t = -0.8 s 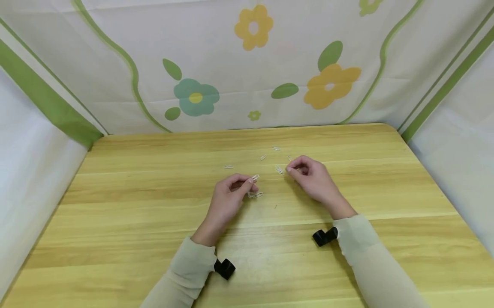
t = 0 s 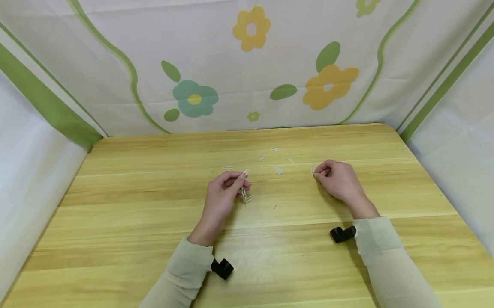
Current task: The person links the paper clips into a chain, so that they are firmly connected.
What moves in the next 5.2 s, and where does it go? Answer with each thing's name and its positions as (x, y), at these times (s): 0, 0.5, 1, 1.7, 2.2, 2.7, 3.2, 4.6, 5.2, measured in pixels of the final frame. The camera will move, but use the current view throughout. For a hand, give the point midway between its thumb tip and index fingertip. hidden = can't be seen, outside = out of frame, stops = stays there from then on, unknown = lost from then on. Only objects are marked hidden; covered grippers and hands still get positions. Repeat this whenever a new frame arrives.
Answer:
white paper clip: (313, 171) (309, 173) (311, 169) (307, 175) (280, 173) (265, 170) (259, 174) (255, 178) (254, 180)
right hand: (317, 175) (312, 173) (311, 167) (309, 176) (282, 174) (265, 168) (260, 172) (258, 176) (256, 182)

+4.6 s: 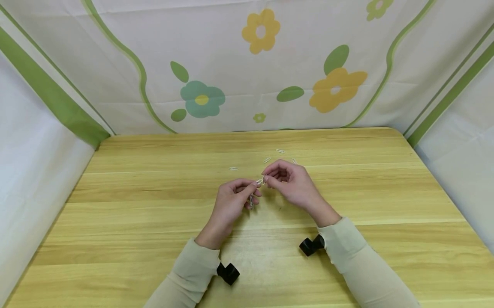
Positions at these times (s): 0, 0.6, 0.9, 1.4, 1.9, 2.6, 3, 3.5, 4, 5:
white paper clip: (284, 173) (284, 173) (284, 173) (284, 173) (284, 173) (284, 173) (283, 174) (284, 173) (276, 169) (265, 176)
right hand: (264, 177) (262, 183) (265, 184) (269, 180) (265, 183) (287, 175) (286, 177) (287, 175) (278, 170) (271, 177)

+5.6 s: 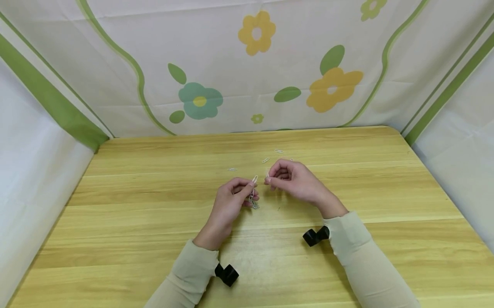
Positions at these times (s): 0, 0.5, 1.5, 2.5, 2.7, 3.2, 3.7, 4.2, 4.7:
white paper clip: (268, 176) (262, 186) (262, 183) (261, 184) (261, 185) (261, 179) (264, 179) (264, 185) hidden
right hand: (268, 181) (266, 190) (264, 179) (264, 184) (263, 185) (265, 182) (270, 178) (267, 181) (306, 162)

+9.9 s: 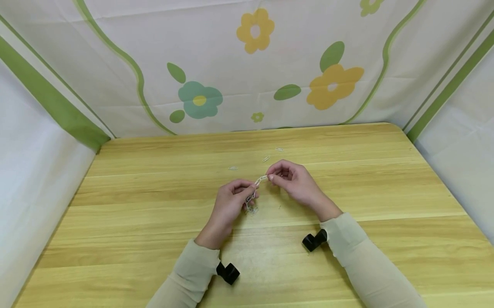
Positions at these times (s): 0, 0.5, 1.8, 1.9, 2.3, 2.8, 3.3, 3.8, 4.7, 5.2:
white paper clip chain: (252, 198) (259, 198) (193, 166) (190, 167) (245, 189) (250, 195) (251, 198) (254, 199) (251, 199) (250, 199)
white paper clip: (282, 170) (282, 170) (282, 170) (282, 171) (281, 174) (271, 179) (266, 179) (266, 182) (262, 184) (262, 184)
left hand: (257, 187) (257, 189) (190, 157) (188, 157) (246, 182) (255, 187) (259, 188) stops
right hand: (269, 177) (267, 181) (285, 170) (285, 171) (282, 173) (272, 178) (269, 180) (269, 179) (264, 185) (265, 186)

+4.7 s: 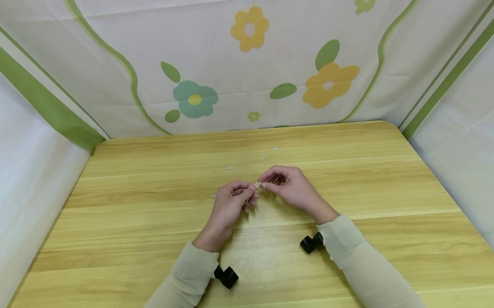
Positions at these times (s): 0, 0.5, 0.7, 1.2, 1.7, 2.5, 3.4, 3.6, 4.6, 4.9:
white paper clip chain: (247, 198) (246, 198) (246, 197) (246, 196) (251, 200) (219, 185) (206, 190) (216, 193) (218, 194) (220, 195)
white paper clip: (276, 148) (276, 148) (276, 148) (276, 148) (276, 148) (276, 148) (277, 166) (279, 174) (271, 177) (267, 181)
left hand: (256, 189) (255, 189) (255, 189) (253, 187) (261, 191) (214, 165) (238, 177) (254, 184) (262, 189) (263, 189)
right hand: (261, 185) (261, 185) (262, 185) (266, 183) (264, 185) (278, 148) (277, 165) (281, 173) (273, 177) (271, 178)

